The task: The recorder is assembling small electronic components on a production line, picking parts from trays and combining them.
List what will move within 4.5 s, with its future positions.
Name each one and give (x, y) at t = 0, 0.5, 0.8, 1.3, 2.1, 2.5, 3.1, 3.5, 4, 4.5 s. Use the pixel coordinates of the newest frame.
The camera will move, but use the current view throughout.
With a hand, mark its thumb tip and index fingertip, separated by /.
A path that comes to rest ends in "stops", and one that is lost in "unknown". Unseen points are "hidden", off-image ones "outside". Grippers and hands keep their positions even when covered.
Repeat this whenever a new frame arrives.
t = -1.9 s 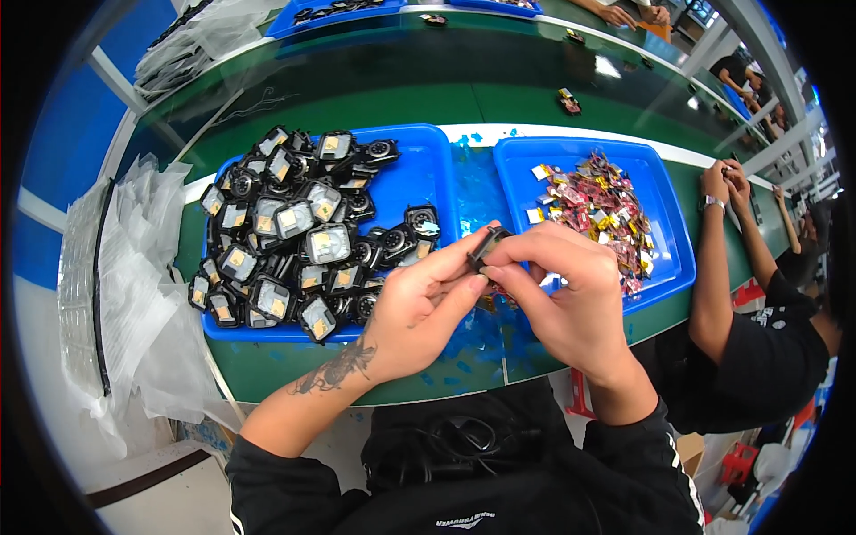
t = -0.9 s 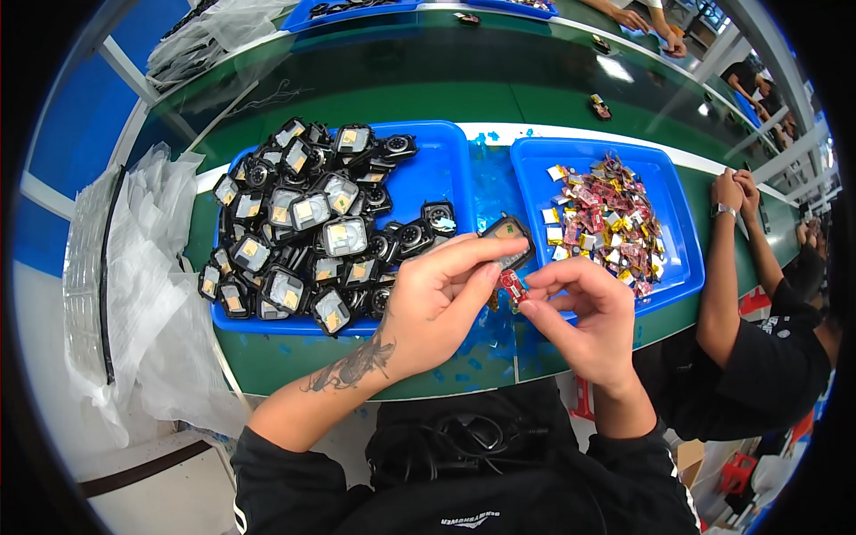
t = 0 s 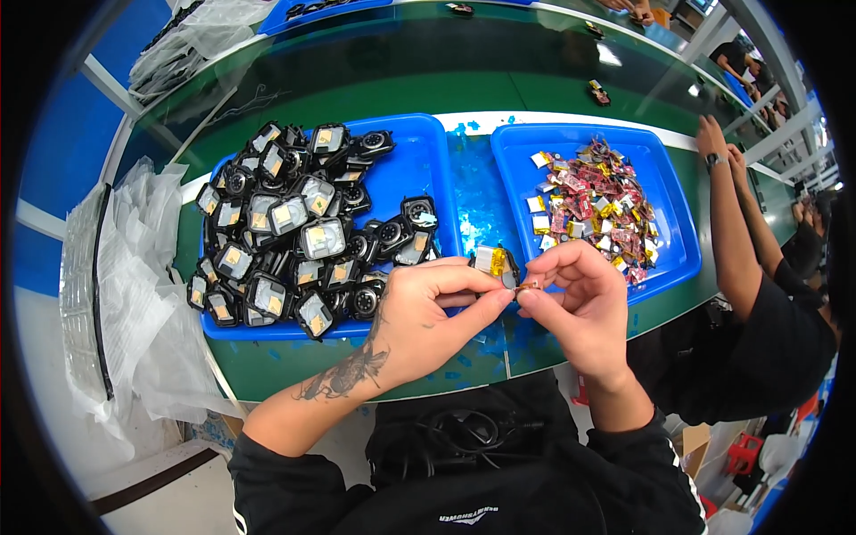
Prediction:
black smartwatch case: (498, 265) (493, 254) (494, 258) (487, 158) (519, 73) stops
red circuit board with battery: (524, 286) (499, 275) (495, 271) (486, 171) (518, 78) stops
black smartwatch case: hidden hidden hidden hidden hidden (394, 199) (428, 236) (435, 247) (465, 250) (457, 258)
red circuit board with battery: hidden hidden hidden hidden hidden hidden (639, 174) (572, 248) (512, 300) (503, 306)
left hand: (500, 301)/(503, 290) (489, 288)/(498, 241) (495, 288)/(501, 225) (491, 288)/(474, 228) (507, 373)/(546, 405) (386, 234)/(321, 172) (430, 229)/(416, 176) (480, 281)/(499, 246) (495, 293)/(510, 270) (498, 303)/(496, 283)
right hand: (521, 295)/(529, 270) (512, 281)/(528, 240) (509, 272)/(529, 227) (495, 177)/(500, 132) (343, 248)/(335, 212) (396, 213)/(406, 219) (645, 175)/(643, 171) (589, 236)/(570, 209) (526, 271)/(517, 242) (517, 284)/(516, 277)

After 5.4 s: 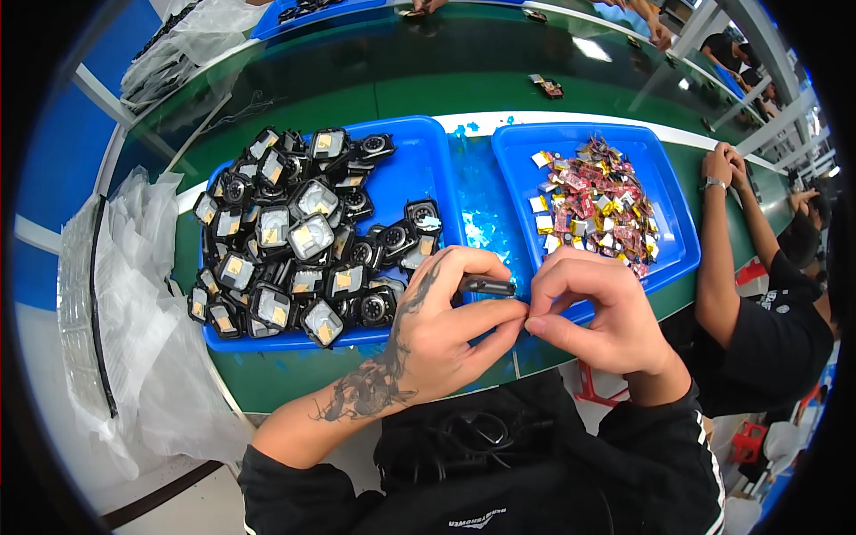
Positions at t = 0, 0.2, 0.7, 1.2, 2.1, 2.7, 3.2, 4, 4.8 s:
black smartwatch case: (487, 285) (487, 281) (470, 269) (476, 265) (461, 236) (489, 236) (491, 244) (483, 267) (497, 259)
red circuit board with battery: (523, 321) (527, 322) (519, 305) (519, 308) (503, 301) (489, 295) (485, 297) (522, 298) (510, 269)
left hand: (511, 322)/(514, 310) (512, 321)/(514, 311) (506, 308)/(505, 294) (503, 310)/(504, 300) (460, 254)/(456, 189) (482, 278)/(486, 213) (477, 278)/(476, 217) (482, 299)/(508, 275) (493, 287)/(499, 230)
right hand: (533, 324)/(538, 315) (539, 321)/(543, 315) (527, 296)/(529, 293) (533, 312)/(537, 304) (521, 279)/(511, 255) (497, 258)/(499, 245) (489, 263)/(523, 253) (536, 288)/(536, 276) (511, 281)/(543, 242)

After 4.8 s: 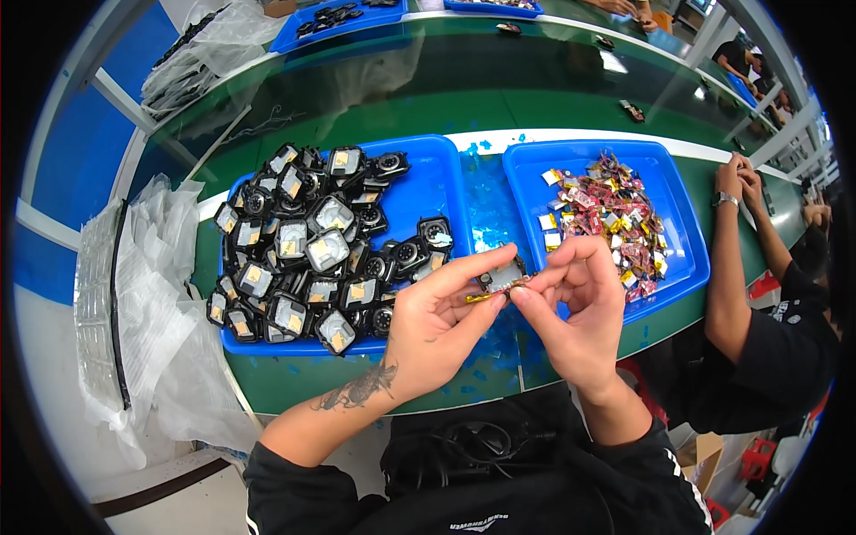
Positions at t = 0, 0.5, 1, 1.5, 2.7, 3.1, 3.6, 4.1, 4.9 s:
black smartwatch case: (503, 276) (501, 272) (505, 159) (489, 112) (552, 105) stops
red circuit board with battery: (515, 285) (510, 289) (505, 177) (487, 116) (551, 108) stops
black smartwatch case: (328, 250) (328, 250) (328, 250) (328, 250) (431, 239) (470, 273) (501, 269) (483, 267) (487, 250)
red circuit board with battery: hidden hidden hidden hidden hidden (632, 262) (530, 328) (525, 302) (510, 307)
left hand: (499, 302)/(506, 247) (501, 302)/(491, 240) (513, 301)/(451, 212) (529, 347)/(556, 349) (419, 249)/(442, 237) (475, 268)/(485, 256) (526, 322)/(530, 302) (513, 308)/(515, 297) (488, 278)/(476, 205)
right hand: (518, 296)/(549, 259) (511, 291)/(545, 256) (504, 169)/(512, 130) (489, 116)/(507, 102) (446, 254)/(449, 232) (631, 251)/(635, 243) (544, 292)/(542, 283) (525, 275)/(532, 270) (525, 291)/(527, 271)

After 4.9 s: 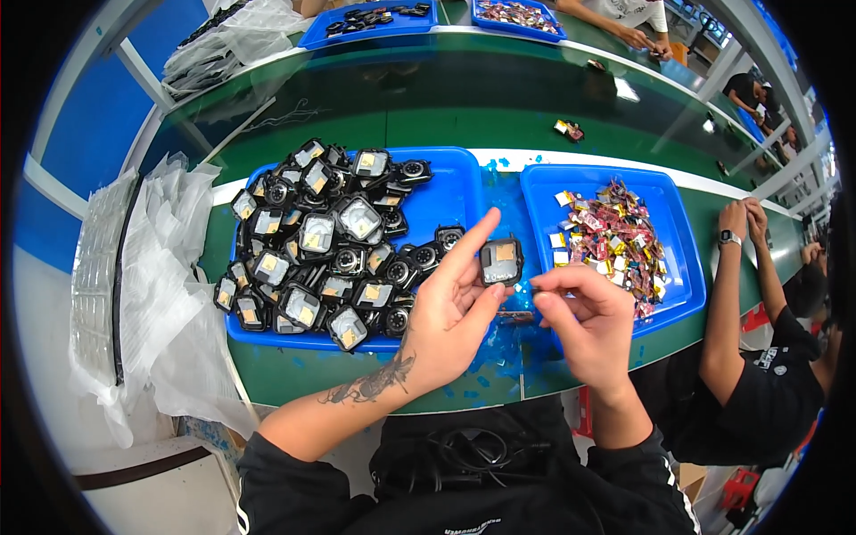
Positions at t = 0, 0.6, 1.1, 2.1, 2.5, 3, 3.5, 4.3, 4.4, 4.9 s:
black smartwatch case: (500, 261) (506, 257) (521, 267) (517, 268) (513, 306) (521, 303) (525, 277) (515, 250) (514, 152) (524, 122)
red circuit board with battery: (519, 316) (502, 298) (518, 305) (532, 298) (538, 319) (546, 324) (535, 299) (517, 268) (513, 165) (522, 126)
left hand: (500, 287)/(495, 217) (494, 279)/(504, 238) (503, 296)/(518, 255) (502, 300)/(531, 274) (509, 328)/(517, 311) (516, 336)/(521, 320) (520, 311)/(530, 286) (513, 302)/(479, 226) (516, 310)/(495, 241) (540, 367)/(570, 379)
right hand: (534, 302)/(537, 283) (519, 291)/(525, 278) (528, 290)/(529, 280) (542, 309)/(541, 298) (546, 314)/(547, 300) (555, 316)/(558, 310) (537, 306)/(568, 278) (534, 259)/(544, 211) (525, 162)/(533, 130) (528, 127)/(541, 117)

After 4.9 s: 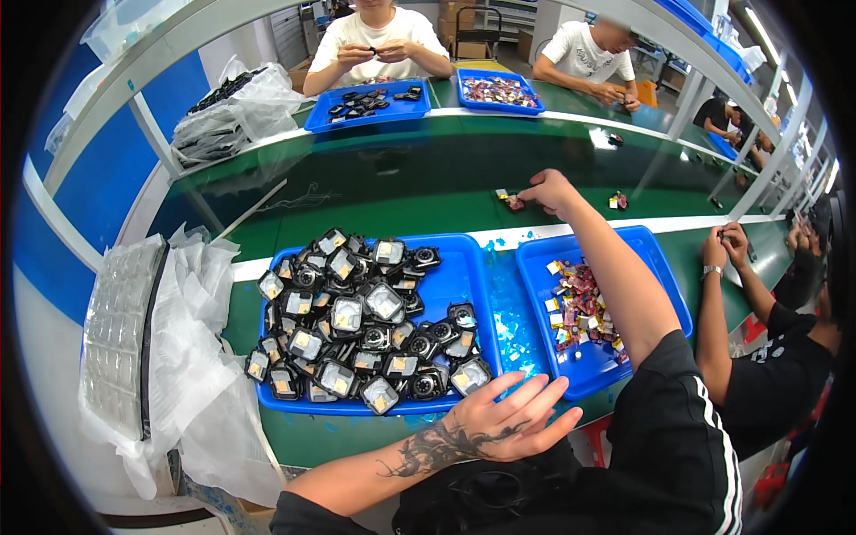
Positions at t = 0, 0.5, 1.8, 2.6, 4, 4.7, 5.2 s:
black smartwatch case: (515, 201) (560, 211) stops
red circuit board with battery: (514, 205) (559, 214) stops
black smartwatch case: (384, 301) (393, 299) (497, 327) (519, 349) (526, 333) (534, 343) (522, 330)
red circuit board with battery: hidden hidden (569, 362) (541, 379) (527, 363) (520, 371) (516, 357)
left hand: (549, 408)/(576, 412) (524, 396)/(528, 383) (514, 347)/(520, 337) (536, 374)/(540, 372) (518, 361)/(522, 327) (515, 359)/(524, 329) (505, 343)/(513, 315)
right hand: (518, 202)/(529, 190) (402, 294)/(406, 276) (576, 340)/(571, 333) (555, 374)/(547, 359) (532, 350)/(532, 340) (532, 354)/(565, 352) (538, 352)/(554, 308)

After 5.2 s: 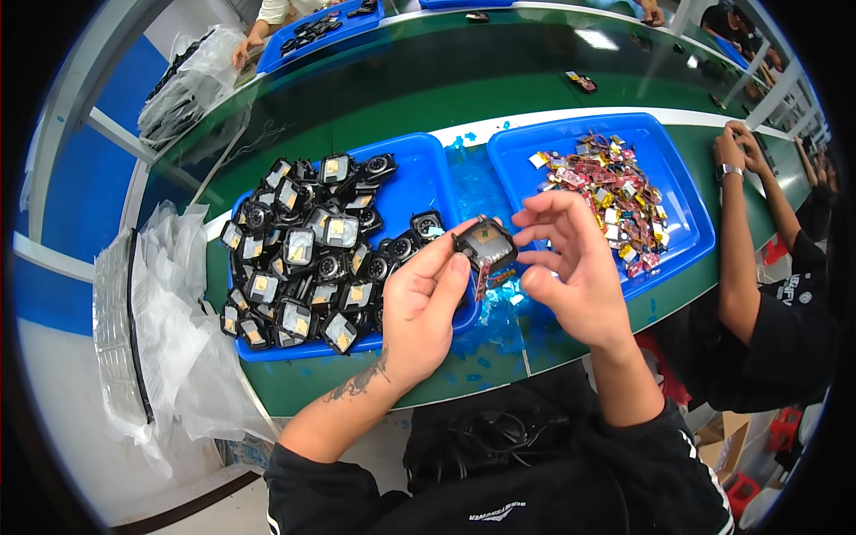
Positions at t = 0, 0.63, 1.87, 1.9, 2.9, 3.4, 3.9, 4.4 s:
black smartwatch case: (486, 243) (491, 247) (505, 279) (505, 279) (505, 314) (507, 267) (493, 270) (478, 241)
red circuit board with battery: (487, 278) (491, 272) (532, 290) (531, 289) (537, 322) (527, 292) outside hidden
left hand: (469, 261)/(481, 225) (484, 283)/(490, 241) (511, 301)/(512, 286) (511, 300)/(513, 285) (493, 334)/(514, 313) (499, 292)/(493, 229) (492, 299)/(483, 250) (484, 266)/(473, 224)
right hand: (512, 272)/(531, 213) (526, 285)/(531, 274) (547, 294)/(549, 285) (549, 291)/(552, 281) (539, 327)/(554, 313) (519, 317)/(516, 273) (493, 300)/(502, 284) unknown

